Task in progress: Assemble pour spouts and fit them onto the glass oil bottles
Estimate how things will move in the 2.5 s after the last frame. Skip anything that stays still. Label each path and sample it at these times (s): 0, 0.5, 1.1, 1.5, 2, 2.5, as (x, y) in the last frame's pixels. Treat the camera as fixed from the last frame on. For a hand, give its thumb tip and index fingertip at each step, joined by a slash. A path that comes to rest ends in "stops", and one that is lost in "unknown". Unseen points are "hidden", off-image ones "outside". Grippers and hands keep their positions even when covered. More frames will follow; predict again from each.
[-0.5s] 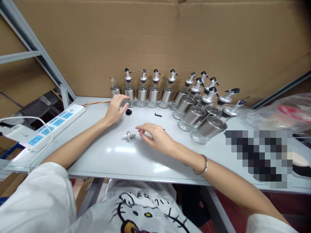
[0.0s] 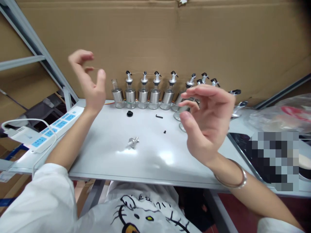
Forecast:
glass oil bottle with steel sleeve and pour spout: (130, 93) (130, 93) (131, 95) (130, 91) (150, 109) (158, 137)
left hand: (104, 69)/(92, 58) (134, 77)/(131, 59) (132, 81)/(131, 71) (132, 79)/(124, 63) (154, 102)/(145, 70) (164, 130)/(155, 112)
right hand: (183, 113)/(192, 94) (154, 193)/(155, 179) (169, 169)/(156, 150) (177, 154)/(163, 134) (188, 110)/(178, 108) (167, 122)/(165, 113)

